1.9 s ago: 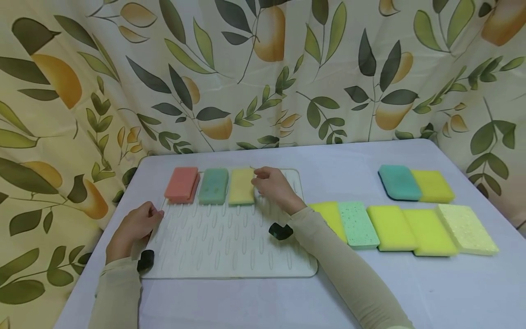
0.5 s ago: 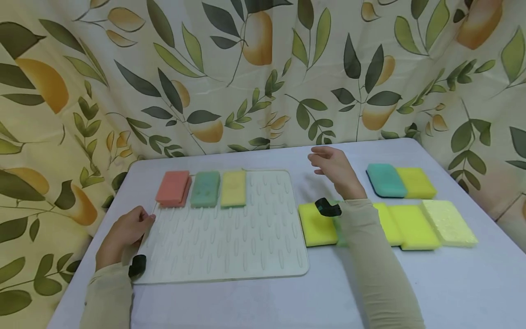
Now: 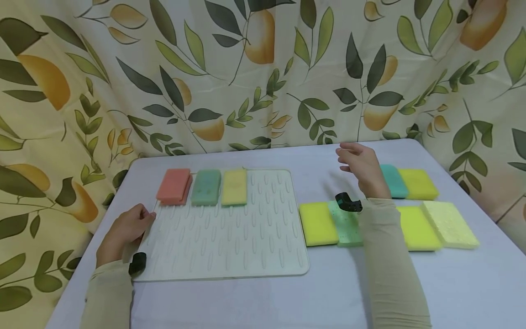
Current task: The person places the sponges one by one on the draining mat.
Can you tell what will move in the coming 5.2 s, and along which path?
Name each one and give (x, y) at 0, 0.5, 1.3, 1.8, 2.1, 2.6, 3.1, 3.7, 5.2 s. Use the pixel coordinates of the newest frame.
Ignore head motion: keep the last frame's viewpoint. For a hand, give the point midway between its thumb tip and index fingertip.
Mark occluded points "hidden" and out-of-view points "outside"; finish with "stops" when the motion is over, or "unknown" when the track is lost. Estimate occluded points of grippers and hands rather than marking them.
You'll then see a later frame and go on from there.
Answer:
teal sponge: (392, 181) (392, 181) (383, 179) (380, 179) (376, 178) (375, 178) (367, 178) (352, 164) (299, 162)
right hand: (347, 146) (371, 145) (401, 154) (400, 158) (393, 165) (388, 174) (387, 173) (372, 156) (315, 154)

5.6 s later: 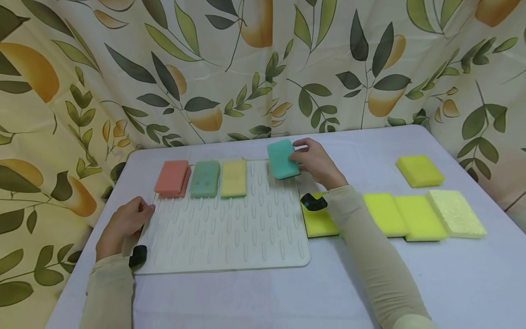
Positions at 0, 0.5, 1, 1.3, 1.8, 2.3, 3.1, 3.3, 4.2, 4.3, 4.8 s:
teal sponge: (283, 159) (266, 169) (259, 174) (257, 176) stops
right hand: (301, 150) (283, 158) (276, 164) (273, 167) (274, 167) (280, 164) (314, 147) (318, 146) (376, 132) (383, 132) (431, 138)

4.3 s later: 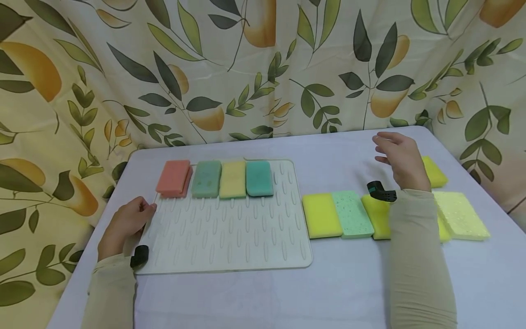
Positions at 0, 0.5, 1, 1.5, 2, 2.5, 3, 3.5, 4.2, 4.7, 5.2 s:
plain yellow sponge: (433, 173) (433, 173) (415, 172) (414, 170) (402, 164) (382, 149) (364, 143) (340, 146) (311, 157) (296, 167) (289, 172)
right hand: (386, 133) (434, 139) (440, 159) (430, 165) (419, 151) (403, 139) (385, 133) (360, 134) (328, 146) (312, 156) (308, 162)

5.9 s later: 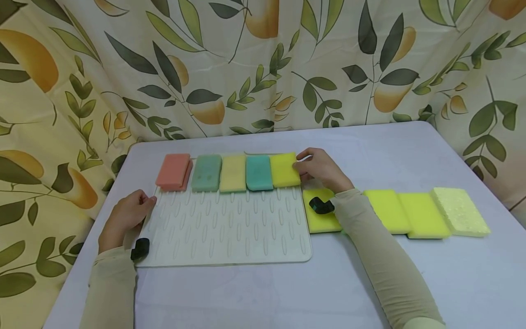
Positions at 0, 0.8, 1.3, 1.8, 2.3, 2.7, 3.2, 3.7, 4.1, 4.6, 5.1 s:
yellow sponge with dark scouring pad: (322, 213) (322, 213) (322, 213) (322, 213) (322, 213) (322, 213) (323, 211) (322, 213) (321, 212) (308, 206) (280, 203)
right hand: (304, 162) (303, 166) (306, 162) (309, 156) (321, 176) (329, 198) (332, 201) (331, 201) (328, 196) (316, 188) (291, 185)

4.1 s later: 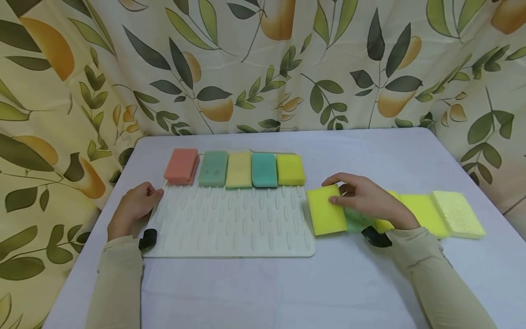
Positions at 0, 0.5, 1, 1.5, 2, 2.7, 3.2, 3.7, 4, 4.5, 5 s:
yellow sponge with dark scouring pad: (326, 210) (314, 203) (287, 200) (258, 203) (233, 205) (201, 206) (180, 212) (172, 215) (169, 217) stops
right hand: (334, 195) (322, 186) (299, 183) (273, 187) (247, 188) (215, 190) (196, 195) (187, 200) (185, 201) (186, 202) (191, 199)

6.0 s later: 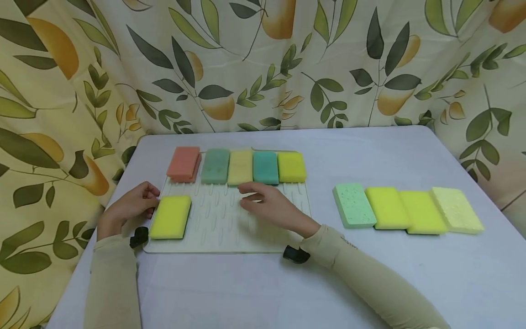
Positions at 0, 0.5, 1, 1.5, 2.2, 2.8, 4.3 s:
right hand: (248, 195) (297, 187) (342, 180) (380, 180) (393, 199) (390, 197) (403, 186)

